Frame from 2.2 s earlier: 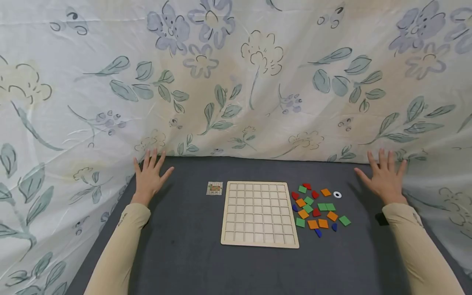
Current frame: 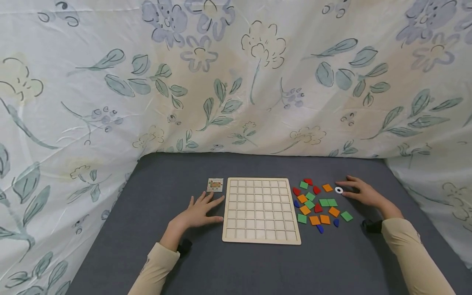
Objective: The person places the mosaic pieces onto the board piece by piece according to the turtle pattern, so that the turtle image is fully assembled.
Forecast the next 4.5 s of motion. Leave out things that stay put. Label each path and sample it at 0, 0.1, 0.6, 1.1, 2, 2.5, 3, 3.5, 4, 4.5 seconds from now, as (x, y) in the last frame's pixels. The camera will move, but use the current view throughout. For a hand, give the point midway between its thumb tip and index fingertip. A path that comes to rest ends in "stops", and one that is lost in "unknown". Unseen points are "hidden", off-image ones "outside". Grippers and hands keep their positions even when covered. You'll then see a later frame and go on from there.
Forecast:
white round eye piece: (339, 190) (339, 190) (339, 190) (336, 188) (309, 180) (291, 178) (275, 178) (259, 183) (246, 186) (238, 187)
right hand: (342, 190) (341, 191) (342, 192) (338, 190) (313, 181) (294, 180) (278, 181) (261, 184) (247, 188) (240, 188)

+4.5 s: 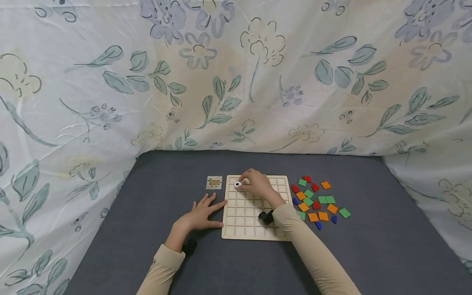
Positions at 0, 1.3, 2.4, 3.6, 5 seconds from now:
right hand: (239, 186) (234, 188) (240, 184) (281, 176) (312, 179)

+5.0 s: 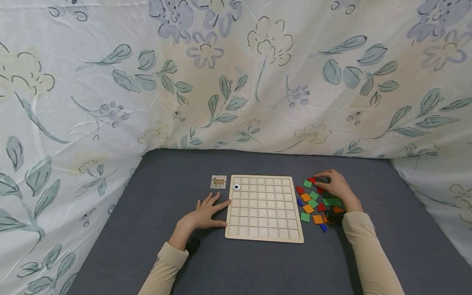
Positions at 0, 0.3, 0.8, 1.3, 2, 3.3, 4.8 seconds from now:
red quarter-circle tile: (312, 179) (312, 180) (312, 179) (307, 174) (283, 174) (251, 183) (249, 184)
right hand: (317, 181) (317, 181) (318, 181) (312, 178) (286, 176) (254, 186) (252, 184)

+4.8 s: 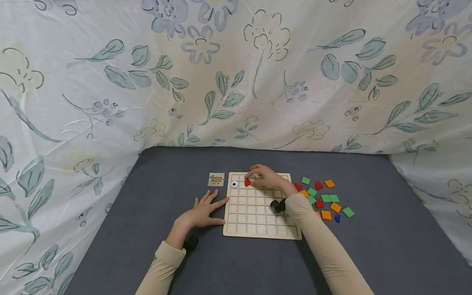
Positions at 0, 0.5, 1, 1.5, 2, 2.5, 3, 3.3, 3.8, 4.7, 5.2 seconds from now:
right hand: (250, 182) (247, 184) (246, 185) (246, 187) (241, 185) (243, 184) (248, 183) (255, 182) (270, 179) (299, 182) (314, 187)

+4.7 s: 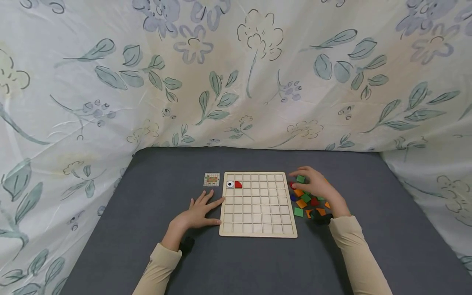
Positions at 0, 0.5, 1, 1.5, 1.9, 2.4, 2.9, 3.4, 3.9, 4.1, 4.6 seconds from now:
green square tile: (328, 196) (328, 196) (328, 196) (328, 196) (328, 196) (325, 190) (306, 186) (282, 184) (260, 185) (254, 185) (239, 188)
right hand: (294, 181) (309, 186) (326, 191) (334, 196) (335, 197) (332, 193) (313, 188) (287, 186) (265, 186) (259, 186) (243, 189)

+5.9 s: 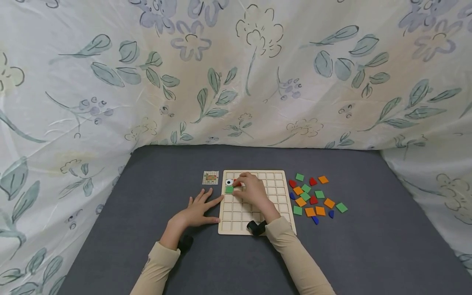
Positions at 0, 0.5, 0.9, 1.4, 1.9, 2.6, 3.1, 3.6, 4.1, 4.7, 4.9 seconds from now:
green square tile: (341, 207) (341, 207) (341, 207) (341, 207) (341, 207) hidden hidden (343, 207) (343, 207) (336, 199) (328, 197)
right hand: (234, 189) (233, 189) (239, 185) (255, 185) (278, 186) (313, 193) (332, 201) (343, 208) (347, 211) (340, 203) (333, 199)

